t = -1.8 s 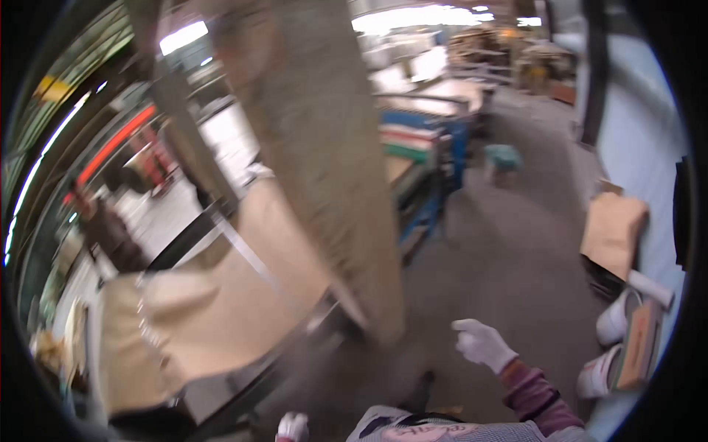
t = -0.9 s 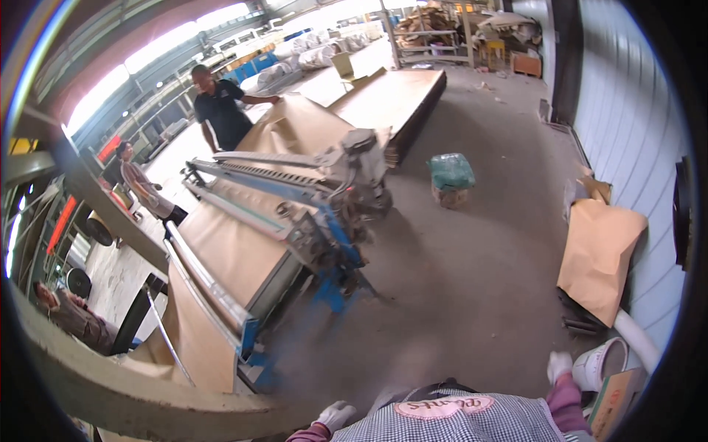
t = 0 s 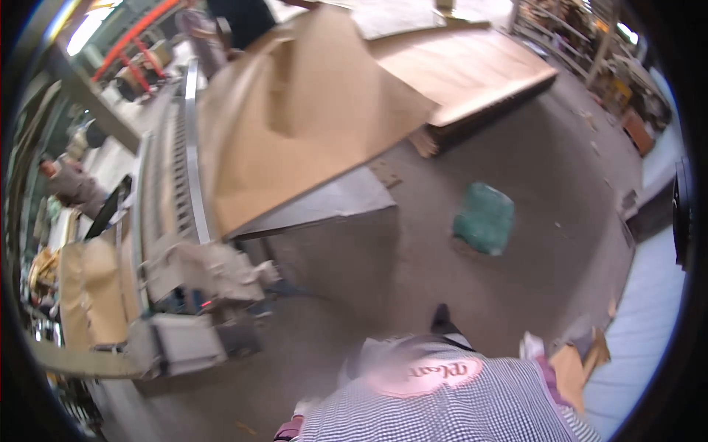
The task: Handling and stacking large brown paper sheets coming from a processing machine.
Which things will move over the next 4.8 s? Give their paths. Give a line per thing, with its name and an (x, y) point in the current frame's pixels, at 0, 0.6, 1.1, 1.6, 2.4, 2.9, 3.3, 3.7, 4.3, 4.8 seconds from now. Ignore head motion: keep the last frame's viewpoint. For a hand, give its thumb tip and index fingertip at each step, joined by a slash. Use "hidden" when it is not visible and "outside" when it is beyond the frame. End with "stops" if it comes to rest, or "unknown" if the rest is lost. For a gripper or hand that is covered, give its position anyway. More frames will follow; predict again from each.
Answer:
large brown paper sheet: (299, 127) (299, 127) (305, 116) (331, 115) (395, 83) (409, 84) (411, 80) (395, 84) (390, 79) (392, 77)
left hand: (321, 401)/(321, 401) (342, 270)/(337, 269) (316, 198)/(322, 201) (330, 173)/(326, 180) (383, 187)/(380, 191) (449, 217)/(444, 228) (395, 187)/(394, 187) (381, 146)/(377, 146) (376, 149)/(372, 150) (355, 154)/(355, 154)
right hand: (519, 337)/(518, 343) (487, 133)/(487, 129) (419, 144)/(415, 146) (433, 108)/(429, 112) (458, 111)/(451, 105) (457, 98)/(455, 105) (461, 103)/(456, 101) (465, 116)/(458, 111) (467, 95)/(466, 101) (473, 84)/(470, 92)

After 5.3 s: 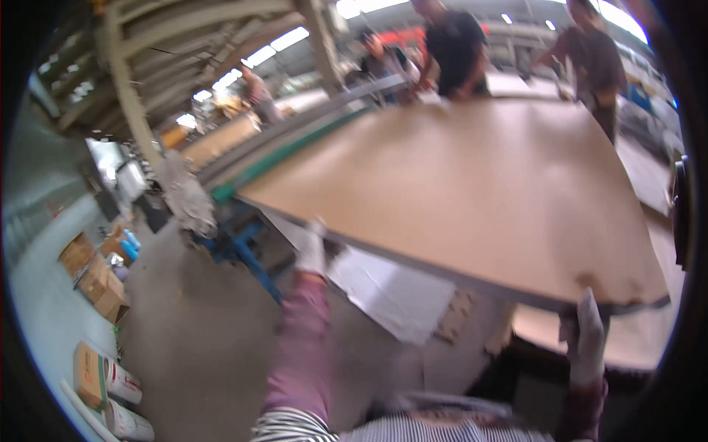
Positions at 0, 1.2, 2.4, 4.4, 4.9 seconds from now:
large brown paper sheet: (465, 193) (511, 192) (518, 220) (541, 213) (567, 187)
left hand: (327, 223)/(333, 226) (371, 240)/(379, 238) (399, 253)/(418, 252) (406, 301)/(412, 304) (514, 302)/(520, 318)

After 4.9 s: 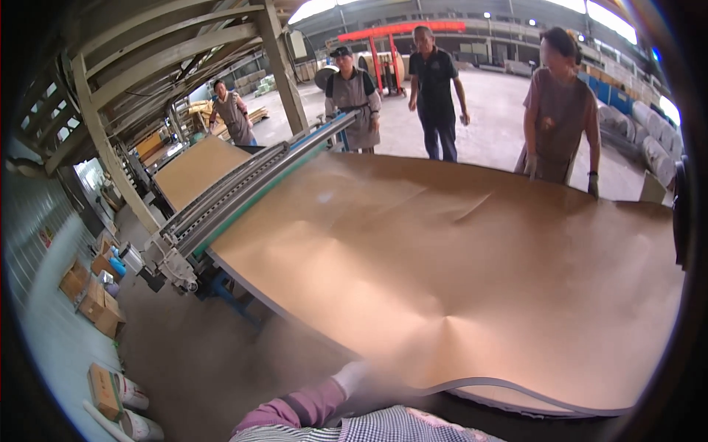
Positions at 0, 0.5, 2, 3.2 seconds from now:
large brown paper sheet: (454, 271) (434, 281) (400, 261) (435, 266)
left hand: (381, 356)/(386, 366) (448, 371)/(453, 376) (319, 325)/(320, 331) (336, 327)/(333, 335)

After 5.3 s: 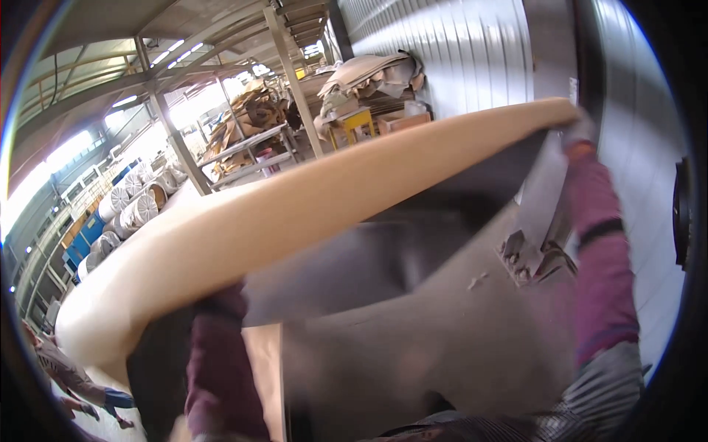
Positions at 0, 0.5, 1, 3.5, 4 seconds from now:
large brown paper sheet: (321, 210) (467, 215) hidden hidden hidden
left hand: (376, 174)/(374, 164) (468, 337)/(465, 324) outside unknown
right hand: (544, 97)/(536, 87) (571, 243)/(571, 241) outside unknown

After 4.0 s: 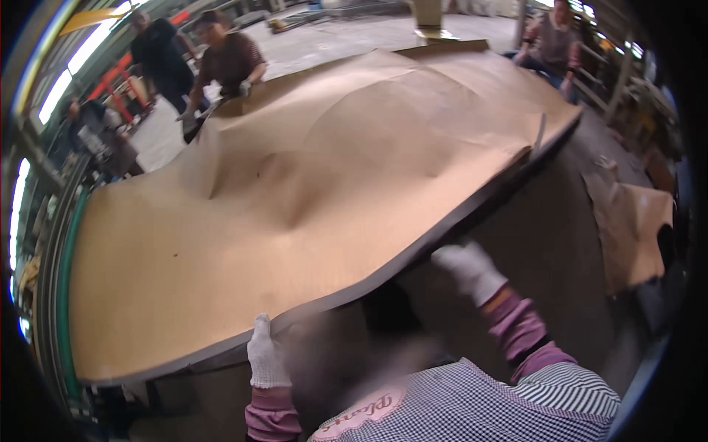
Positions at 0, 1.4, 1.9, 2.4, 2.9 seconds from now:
large brown paper sheet: (310, 204) (377, 189) (327, 197) (349, 158) (225, 251)
large brown paper sheet: hidden (78, 297) (78, 297) (78, 297) (124, 333)
left hand: (262, 314)/(276, 312) (237, 333)/(245, 326) (243, 365)/(238, 355) (312, 292)/(321, 298) (208, 389)/(217, 402)
right hand: (447, 248)/(441, 245) (462, 245)/(459, 241) (461, 237)/(458, 233) (449, 216)/(451, 219) (332, 294)/(340, 304)

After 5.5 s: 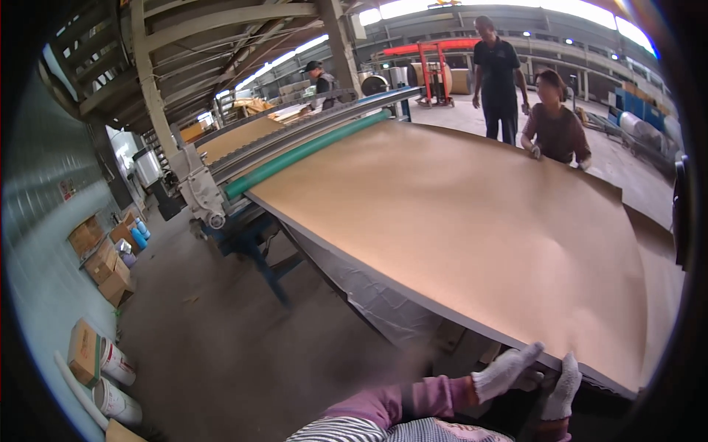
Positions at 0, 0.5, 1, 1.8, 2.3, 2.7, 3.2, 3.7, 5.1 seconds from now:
large brown paper sheet: (465, 227) (595, 256) (607, 254) (636, 271) (610, 272) (593, 272) (588, 279) (572, 281) (618, 287)
large brown paper sheet: hidden hidden hidden hidden hidden (398, 190) (398, 190) (398, 190) (440, 146)
left hand: (532, 338)/(538, 349) (369, 248)/(377, 250) (333, 241)/(338, 241) (374, 270)/(373, 271) (475, 340)/(482, 332) (453, 315)/(456, 316) (494, 326)/(492, 332) (501, 343)/(501, 356) (444, 163)/(457, 169)
right hand: (574, 355)/(560, 356) (612, 355)/(604, 361) unknown

